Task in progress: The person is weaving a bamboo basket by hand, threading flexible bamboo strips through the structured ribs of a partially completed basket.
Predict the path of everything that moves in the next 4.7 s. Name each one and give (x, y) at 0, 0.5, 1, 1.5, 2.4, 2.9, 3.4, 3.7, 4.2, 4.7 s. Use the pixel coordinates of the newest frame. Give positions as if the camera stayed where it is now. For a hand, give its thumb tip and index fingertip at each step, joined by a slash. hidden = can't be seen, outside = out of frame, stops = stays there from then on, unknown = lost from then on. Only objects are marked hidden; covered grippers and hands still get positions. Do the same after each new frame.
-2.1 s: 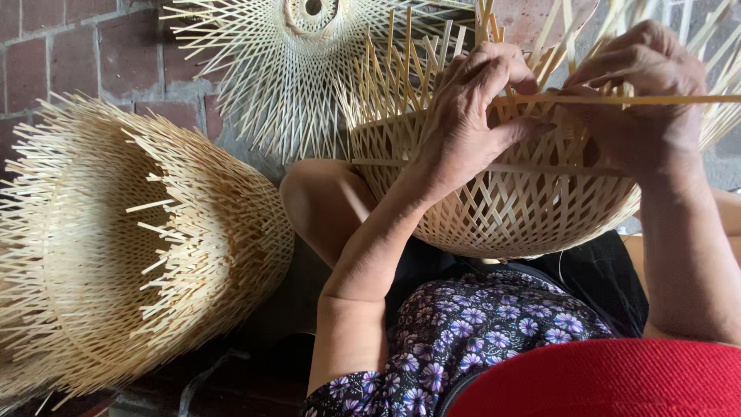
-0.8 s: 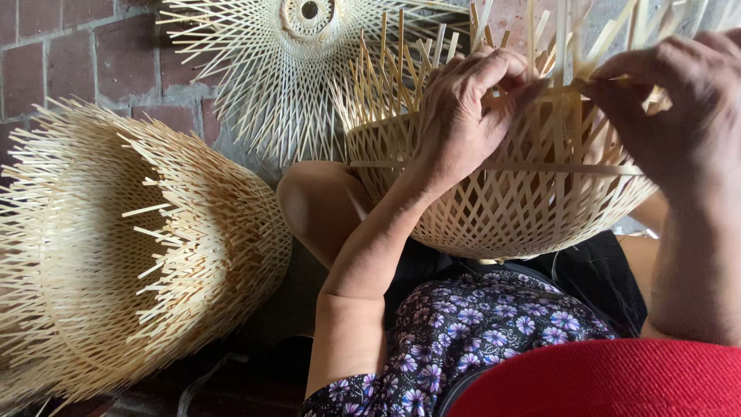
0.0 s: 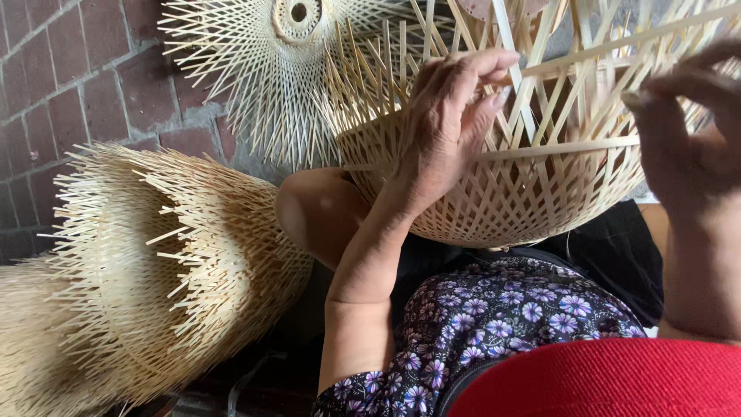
partly woven bamboo basket: (509, 160) (519, 157) (522, 158) (523, 167) (519, 169) (514, 168) stops
long bamboo weaving strip: (614, 46) (606, 46) (599, 47) (604, 54) (614, 64) (623, 67) (621, 60) (623, 58) (629, 64) (618, 70)
left hand: (504, 95)/(506, 57) (503, 94)/(506, 72) (531, 120)/(522, 55) (537, 105)/(515, 33) (522, 111)/(520, 64) (514, 111)/(519, 72) (518, 108)/(514, 76) (521, 112)/(519, 71) (515, 107)/(524, 72) (524, 107)/(518, 75)
right hand: (600, 115)/(619, 108) (554, 168)/(566, 156) (608, 148)/(620, 147) (560, 115)/(584, 78) (586, 95)/(592, 79) (558, 95)/(569, 80) (550, 65)/(570, 64) (527, 98)/(569, 59) (540, 83)/(563, 55) (556, 71)/(573, 64)

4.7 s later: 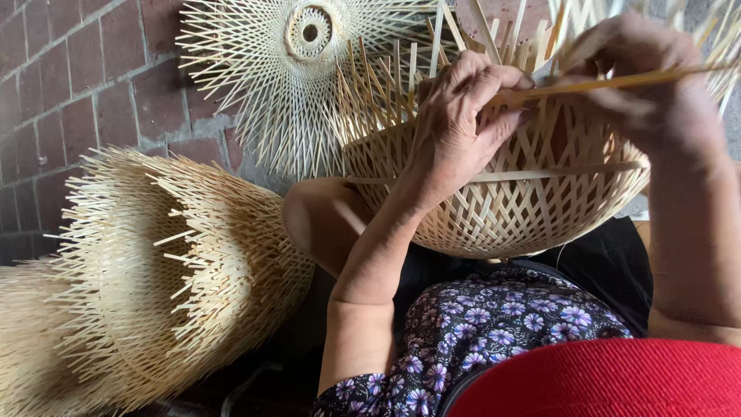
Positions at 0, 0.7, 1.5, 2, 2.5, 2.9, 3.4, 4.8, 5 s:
partly woven bamboo basket: (515, 171) (509, 168) (520, 159) (525, 143) (524, 141) (521, 143) (509, 148) (506, 143) (520, 139)
long bamboo weaving strip: (614, 81) (562, 71) (558, 82) (541, 84) (548, 88) (550, 89) (554, 95) (590, 75) (593, 73)
left hand: (526, 116)/(521, 84) (529, 86)/(520, 61) (524, 78)/(507, 80) (520, 170)/(521, 138) (521, 239)/(519, 175) (528, 236)/(512, 172) (483, 192)/(480, 160) (455, 120)/(440, 126) (430, 110)/(424, 114)
right hand: (556, 82)/(571, 76) (580, 90)/(585, 78) (578, 74)/(593, 63) (574, 83)/(587, 68) (575, 82)/(583, 73) (576, 83)/(588, 80) (582, 87)/(589, 83) (621, 72)/(635, 70) (622, 70)/(634, 68)

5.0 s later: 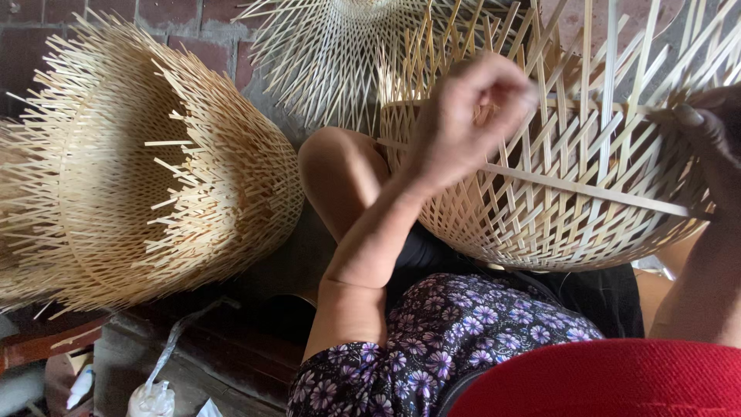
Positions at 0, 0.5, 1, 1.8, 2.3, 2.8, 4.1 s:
left hand: (523, 96)/(513, 98) (515, 94)/(499, 102) (526, 105)/(504, 110) (552, 126)/(538, 124) (545, 146)/(539, 144) (536, 146)/(522, 145) (569, 66)/(563, 40)
right hand: (686, 120)/(693, 121) (706, 124)/(696, 128) (690, 121)/(686, 130) (681, 121)/(686, 125) (678, 118)/(686, 122) (682, 120)/(683, 125) (675, 124)/(685, 122)

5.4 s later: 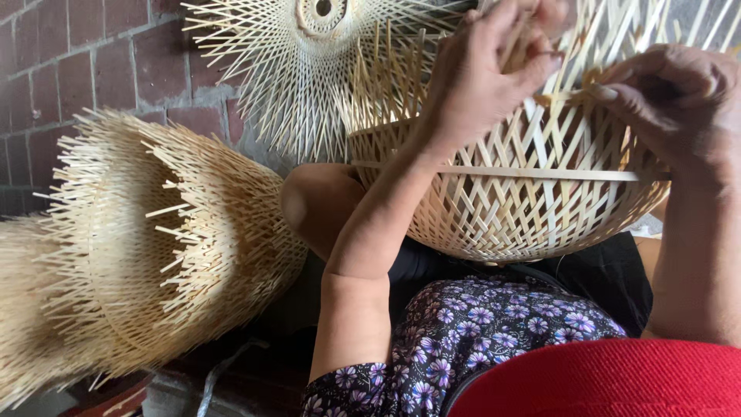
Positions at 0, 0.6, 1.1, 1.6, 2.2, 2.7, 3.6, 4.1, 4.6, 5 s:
partly woven bamboo basket: (527, 153) (534, 147) (535, 147) (540, 141) (502, 144) (494, 146) (514, 154) (514, 160) (511, 172) (503, 173)
long bamboo weaving strip: (579, 95) (577, 86) (675, 64) (675, 64) (675, 64) (675, 64) (675, 64) (550, 78) (567, 102) (567, 104)
left hand: (559, 56)/(556, 16) (531, 174)/(514, 82) (518, 175)/(498, 87) (505, 173)/(475, 96) (347, 133)/(325, 108) (343, 147)/(341, 138) (361, 134)/(343, 113) (508, 118)/(489, 89) (522, 140)/(502, 118) (520, 137)/(501, 114)
right hand: (604, 90)/(616, 90) (599, 84)/(607, 83) (690, 150)/(722, 90) (694, 162)/outside (678, 109)/(642, 91) (633, 84)/(616, 67) (671, 86)/(650, 73) (643, 128)/(654, 113) (563, 147)/(578, 131) (591, 142)/(591, 127)

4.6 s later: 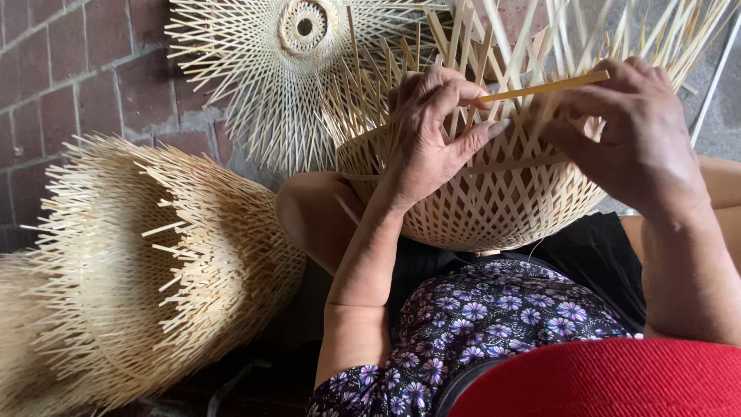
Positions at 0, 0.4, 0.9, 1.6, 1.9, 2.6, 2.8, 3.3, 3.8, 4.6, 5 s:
partly woven bamboo basket: (498, 160) (490, 162) (489, 164) (491, 171) (484, 171) (473, 170) (479, 165) (479, 168) (486, 164) (488, 167) (495, 165)
long bamboo weaving strip: (542, 88) (542, 90) (542, 94) (538, 106) (536, 109) (508, 104) (516, 104) (534, 65) (528, 105) (545, 71) (553, 63)
left hand: (505, 129)/(484, 109) (503, 126)/(482, 106) (504, 127)/(486, 105) (500, 125)/(485, 103) (499, 126)/(486, 104) (471, 112)/(447, 90) (471, 111)/(459, 104) (484, 103)/(468, 65) (477, 106)/(465, 102) (507, 106)/(489, 80) (512, 111)/(500, 62)
right hand: (544, 132)/(555, 115) (568, 124)/(567, 110) (545, 118)/(540, 102) (509, 125)/(530, 116) (520, 118)/(535, 109) (497, 132)/(527, 100) (486, 126)/(498, 97) (504, 114)/(512, 113) (511, 101)/(523, 96) (547, 91)/(544, 85) (543, 95)/(546, 75)

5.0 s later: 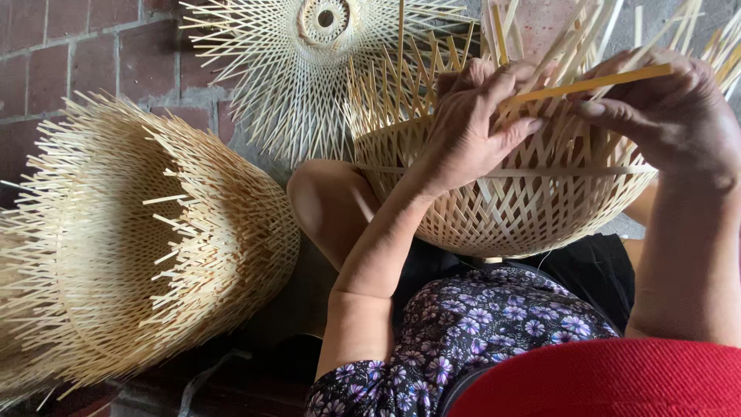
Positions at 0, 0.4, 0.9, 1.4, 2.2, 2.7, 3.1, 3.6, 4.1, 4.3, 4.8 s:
partly woven bamboo basket: (521, 174) (521, 174) (519, 173) (521, 173) (522, 177) (521, 178) (517, 176) (515, 174) (506, 173) stops
long bamboo weaving strip: (591, 83) (594, 88) (601, 77) (591, 90) (592, 84) (597, 77) (594, 81) (591, 93) (598, 89) (585, 98) (553, 82)
left hand: (541, 125)/(541, 76) (542, 124)/(547, 87) (542, 124)/(539, 78) (542, 124)/(548, 81) (546, 129)/(540, 83) (544, 129)/(528, 64) (525, 140)/(499, 84) (508, 135)/(496, 102) (507, 138)/(495, 103) (507, 135)/(495, 99) (497, 106)/(489, 90)
right hand: (581, 111)/(586, 93) (591, 86)/(601, 89) (599, 101)/(611, 88) (594, 94)/(611, 72) (553, 102)/(560, 86) (547, 108)/(564, 87) (544, 104)/(551, 87) (545, 111)/(553, 86) (532, 95)/(549, 71) (538, 105)/(541, 67) (518, 108)/(524, 82)

